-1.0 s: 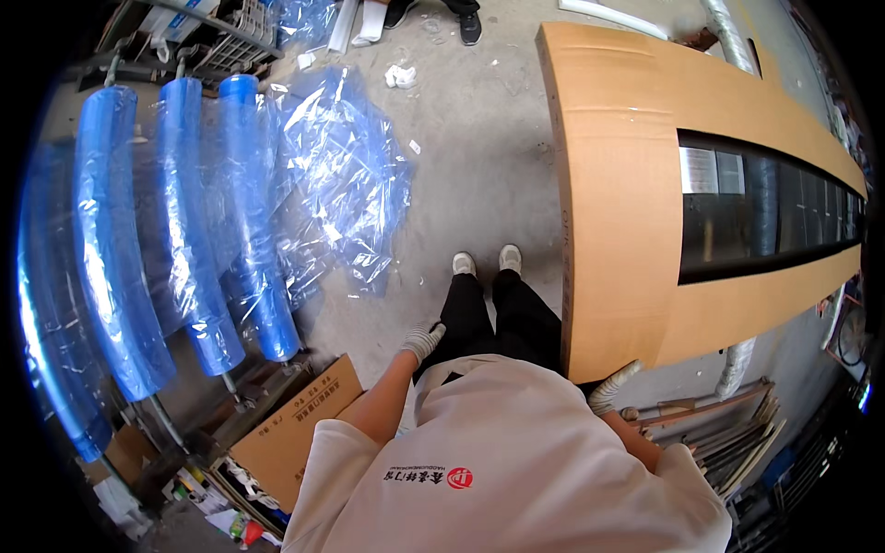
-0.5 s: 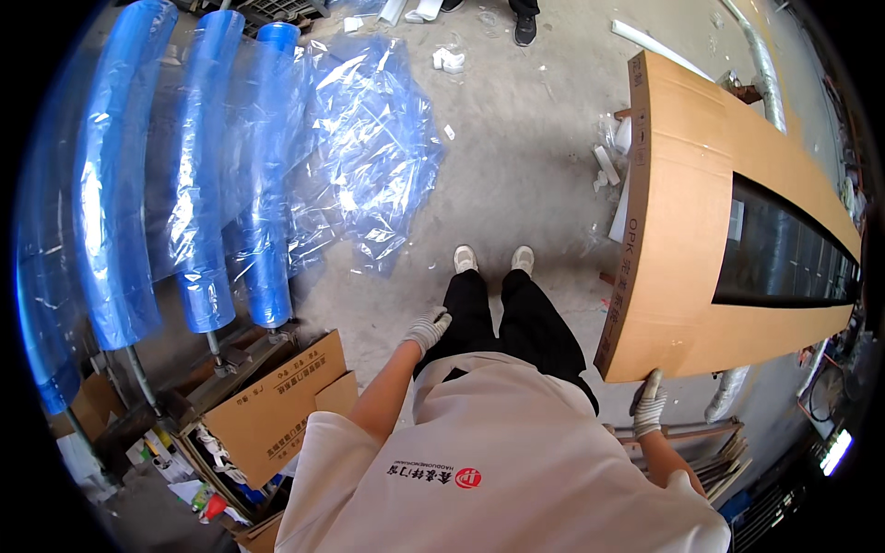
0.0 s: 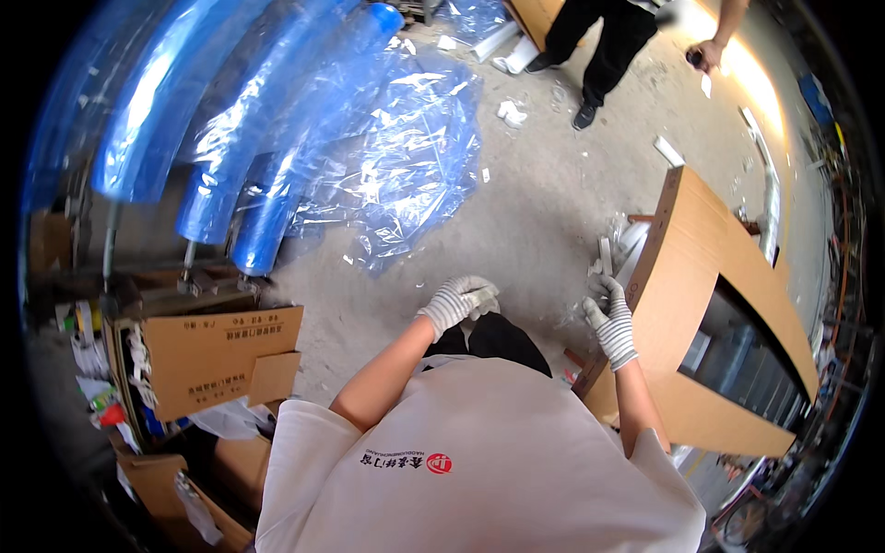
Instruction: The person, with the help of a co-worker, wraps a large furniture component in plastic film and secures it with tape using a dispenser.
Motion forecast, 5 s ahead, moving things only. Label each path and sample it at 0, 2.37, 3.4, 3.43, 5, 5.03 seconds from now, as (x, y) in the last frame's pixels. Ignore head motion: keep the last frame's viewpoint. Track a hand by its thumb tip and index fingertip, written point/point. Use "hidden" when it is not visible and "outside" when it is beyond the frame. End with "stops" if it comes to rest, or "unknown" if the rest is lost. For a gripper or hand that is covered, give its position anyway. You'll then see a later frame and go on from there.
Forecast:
white printed label: hidden hidden (127, 408) (125, 402) (388, 542) (396, 545)
left hand: (484, 295)/(487, 297) (112, 397)/(115, 394) (136, 414)/(143, 417) (135, 415)/(144, 417) (388, 540)/(396, 533) (399, 544)/(406, 536)
right hand: (591, 300)/(603, 281) (248, 402)/(257, 400) (306, 442)/(311, 438) (304, 441)/(310, 437) (403, 526)/(430, 526) (401, 530)/(426, 523)

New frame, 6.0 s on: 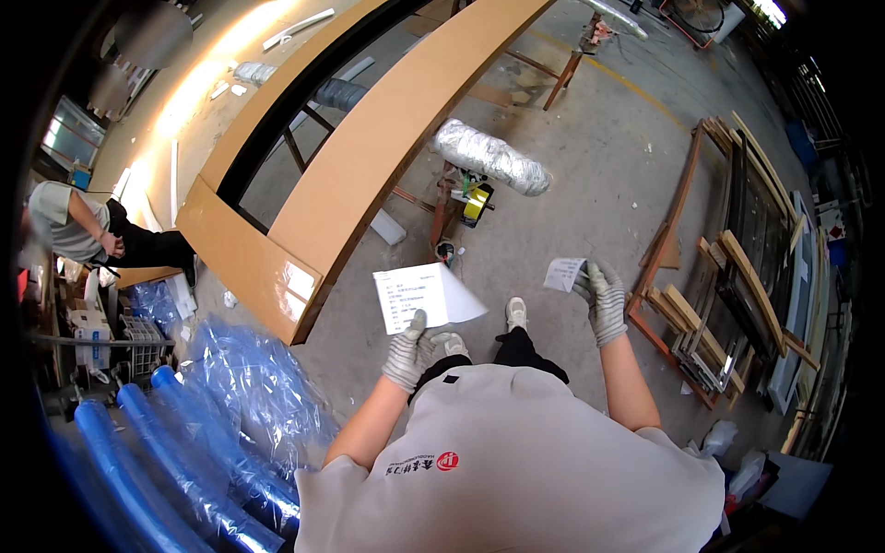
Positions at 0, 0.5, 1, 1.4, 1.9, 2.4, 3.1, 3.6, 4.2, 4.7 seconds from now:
white printed label: (411, 297) (371, 250) (409, 191) (411, 201) (412, 201) (422, 211) (412, 274) (375, 424) (387, 536) outside
white printed label: (564, 274) (538, 105) (508, 47) (507, 40) (504, 38) (500, 38) (492, 53) stops
blank white label backing paper: (463, 297) (401, 252) (443, 190) (443, 198) (441, 198) hidden hidden hidden (374, 504) outside
left hand: (421, 315)/(431, 305) (384, 262)/(387, 258) (426, 193)/(420, 200) (427, 202)/(425, 208) (428, 203)/(424, 209) (437, 216)/(437, 220) (425, 270)/(423, 266) (392, 419)/(381, 410) (403, 534)/(413, 526) outside
right hand: (591, 264)/(585, 260) (538, 129)/(534, 121) (487, 74)/(487, 77) (485, 69)/(486, 72) (495, 74)/(506, 72) (480, 63)/(474, 77) (442, 88)/(440, 104) (380, 401)/(371, 390) (375, 519)/(379, 511) outside

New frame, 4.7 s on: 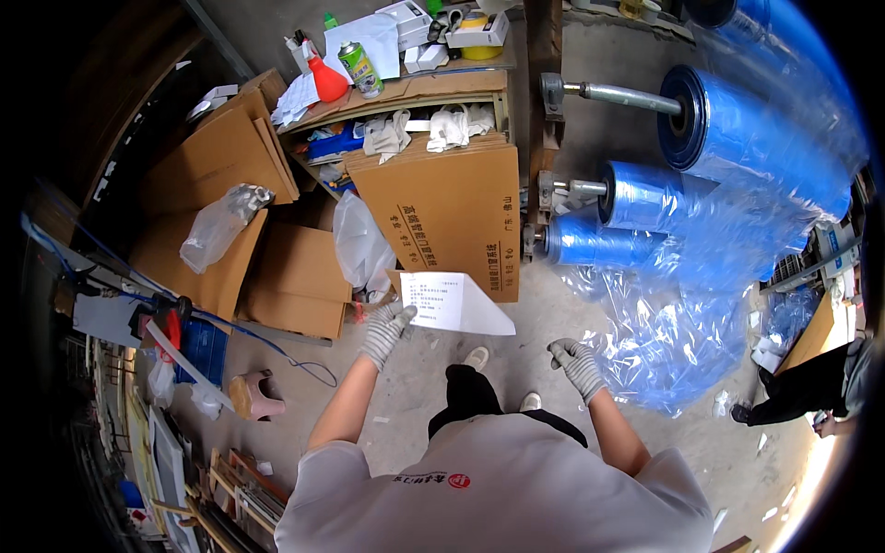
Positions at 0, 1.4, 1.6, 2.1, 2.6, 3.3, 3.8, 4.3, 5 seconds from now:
white printed label: (433, 300) outside outside outside (582, 542) outside outside outside outside
blank white label backing paper: (484, 311) outside outside hidden hidden hidden hidden outside hidden
left hand: (414, 308)/(417, 314) (568, 534)/(575, 531) (544, 543)/(551, 542) (533, 548)/(535, 548) (573, 540)/(576, 541) (603, 540)/(607, 542) outside/(598, 552) (624, 515)/(633, 510) (613, 503)/(650, 486)
right hand: (553, 346)/(549, 351) outside outside outside outside/(577, 551) outside outside outside outside

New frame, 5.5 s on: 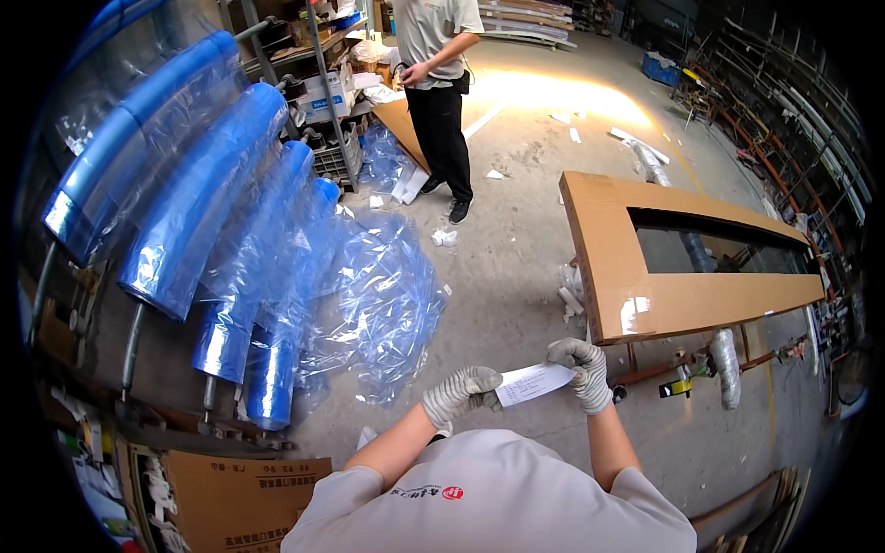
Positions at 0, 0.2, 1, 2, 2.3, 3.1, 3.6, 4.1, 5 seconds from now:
white printed label: (532, 383) (528, 378) (458, 340) (497, 313) (486, 293) (532, 168) (577, 152) (634, 162) (716, 228)
left hand: (485, 359)/(505, 386) (486, 366)/(490, 388) (468, 353)/(464, 341) (426, 309)/(420, 298) (477, 286)/(482, 276) (521, 162)/(523, 166) (570, 145)/(573, 151) (631, 156)/(636, 161) (714, 224)/(713, 230)
right hand: (573, 376)/(555, 360) (566, 382)/(554, 358) (477, 420)/(504, 339) (507, 306)/(508, 310) (491, 290)/(492, 283) (575, 218)/(605, 216) (574, 208)/(601, 211) (575, 205)/(594, 211) (604, 197)/(612, 208)

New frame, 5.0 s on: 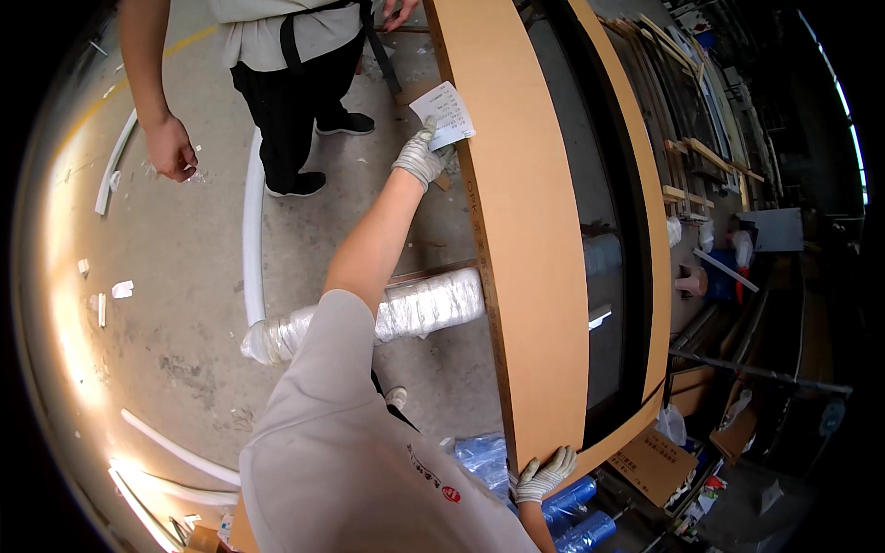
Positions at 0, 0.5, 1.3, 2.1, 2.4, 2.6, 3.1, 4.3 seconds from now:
white printed label: (442, 115) (453, 121) (454, 96) (457, 102) (457, 112) (456, 107) (456, 102) (463, 122)
left hand: (433, 115)/(438, 119) (451, 115)/(457, 123) (473, 95)/(444, 101) (468, 124)/(454, 130) (453, 125)/(455, 135) (458, 124)/(453, 128) (460, 123)/(454, 127) (457, 173)/(459, 140)

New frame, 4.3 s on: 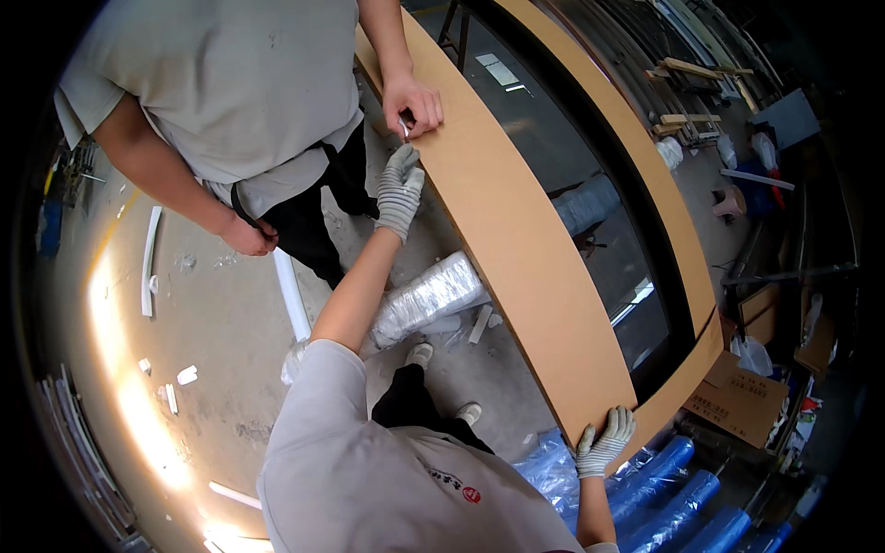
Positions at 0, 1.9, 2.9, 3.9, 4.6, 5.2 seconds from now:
blue plastic film sheet: hidden (747, 546) outside (774, 512) (746, 520) (803, 429)
left hand: (417, 174)/(408, 146) (702, 449)/(704, 446) (679, 525)/(673, 524) (754, 467)/(737, 491) (712, 465)/(708, 468) (743, 409)/(735, 411)
right hand: (593, 425)/(617, 411) (643, 485)/(636, 487) (706, 424)/(695, 422) (742, 482)/(735, 483) (756, 478)/(753, 474) (752, 343)/(747, 346)

